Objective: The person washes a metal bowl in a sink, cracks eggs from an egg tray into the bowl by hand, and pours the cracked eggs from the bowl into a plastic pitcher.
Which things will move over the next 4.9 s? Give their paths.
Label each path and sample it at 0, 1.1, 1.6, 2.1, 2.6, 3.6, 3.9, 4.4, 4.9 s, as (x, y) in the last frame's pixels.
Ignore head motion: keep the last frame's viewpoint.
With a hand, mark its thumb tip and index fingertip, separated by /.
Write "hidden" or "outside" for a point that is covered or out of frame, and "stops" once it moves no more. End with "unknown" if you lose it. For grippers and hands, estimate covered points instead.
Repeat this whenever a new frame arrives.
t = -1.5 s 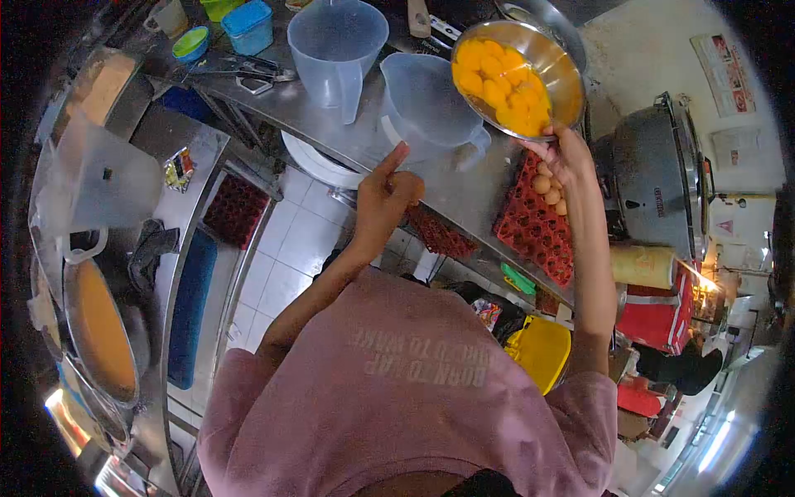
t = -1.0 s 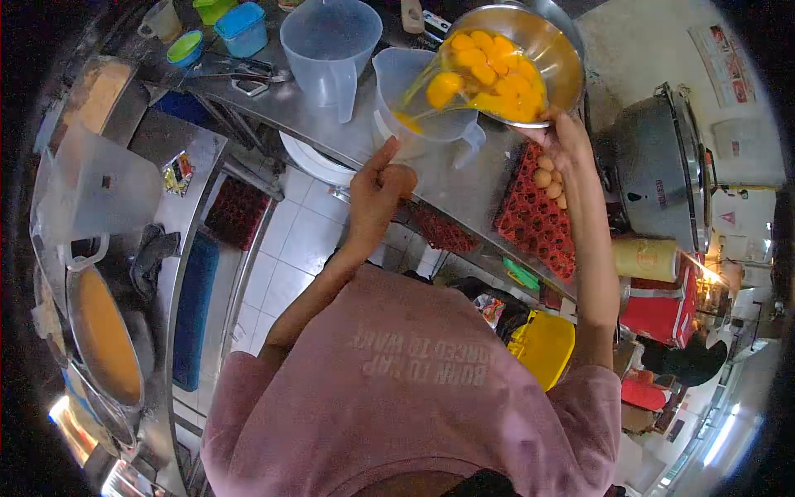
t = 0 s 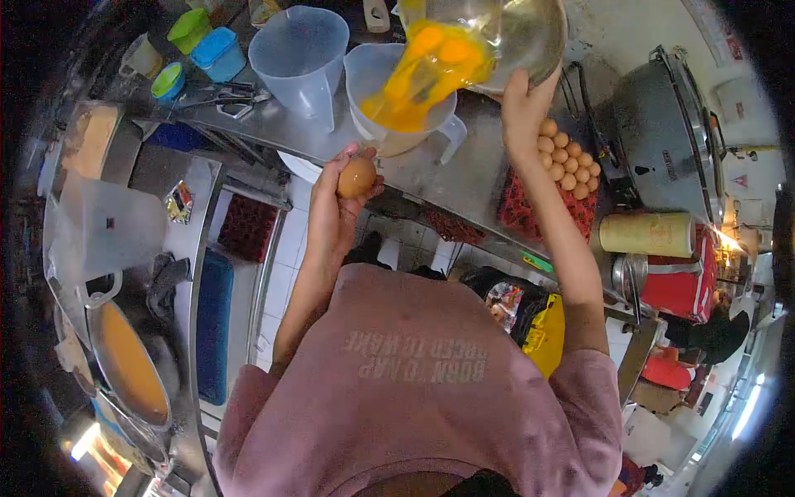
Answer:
metal bowl: (492, 37) (479, 51) (495, 120) (489, 129) stops
brown egg: (356, 176) (360, 176) (370, 176) (445, 169) (509, 152) (491, 138) (488, 134) (494, 135) (495, 136)
brown egg: (581, 191) (581, 191) (581, 191) (591, 190) (600, 188) (522, 134) (522, 130) (513, 127) (513, 125)
left hand: (340, 155)/(357, 146) (340, 154)/(361, 148) (349, 152)/(370, 149) (433, 146)/(450, 142) (507, 136)/(513, 143) (505, 133)/(502, 118) stops
right hand: (519, 72)/(552, 46) (500, 91)/(479, 86) (516, 149)/(503, 146) (587, 185)/(593, 183) (593, 190)/(602, 183) (532, 135)/(519, 127) (525, 133)/(513, 127) (501, 134)/(505, 118) (504, 135)/(506, 111)

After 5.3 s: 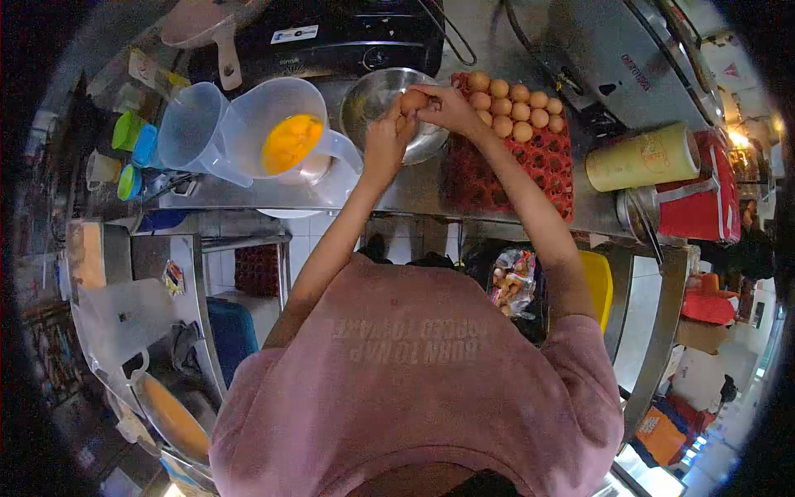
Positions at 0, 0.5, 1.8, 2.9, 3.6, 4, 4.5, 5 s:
brown egg: (401, 123) (401, 123) (395, 116) (381, 110) (371, 101) (369, 99) (370, 98) (375, 102)
brown egg: (414, 101) (414, 102) (413, 102) (406, 99) (400, 86) (394, 81) (391, 76) (395, 85)
left hand: (415, 118)/(400, 96) (414, 116)/(400, 97) (411, 112)/(404, 98) (402, 101)/(387, 91) (392, 91)/(378, 85) (390, 86)/(373, 80) (393, 85)/(371, 74) (397, 92)/(378, 84)
right hand: (413, 117)/(409, 89) (418, 116)/(408, 91) (414, 104)/(405, 95) (419, 89)/(403, 94) (423, 82)/(408, 90) (423, 82)/(410, 94) (423, 77)/(412, 90) (429, 83)/(414, 91)

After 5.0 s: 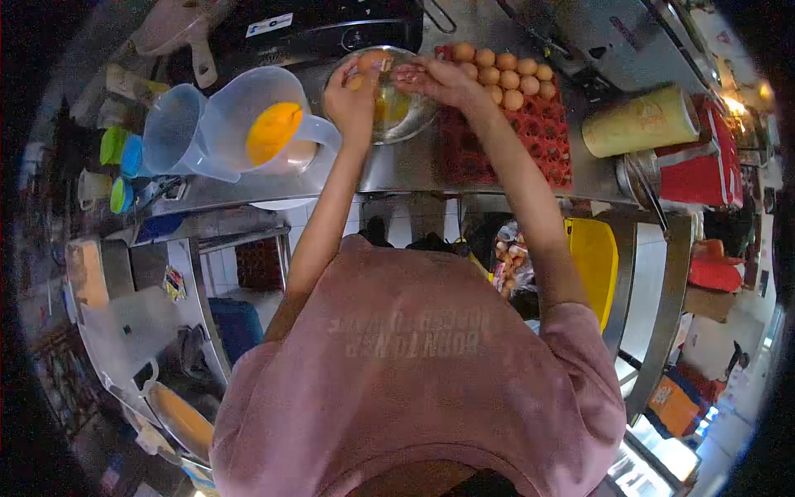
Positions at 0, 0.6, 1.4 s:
brown egg: (355, 81) (378, 82) (486, 142)
brown egg: (374, 61) (390, 62) (512, 122)
left hand: (377, 68)/(357, 62) (393, 75)/(383, 55) (506, 130)/(495, 115)
right hand: (410, 57)/(396, 66) (412, 61)/(401, 68) (551, 133)/(531, 126)

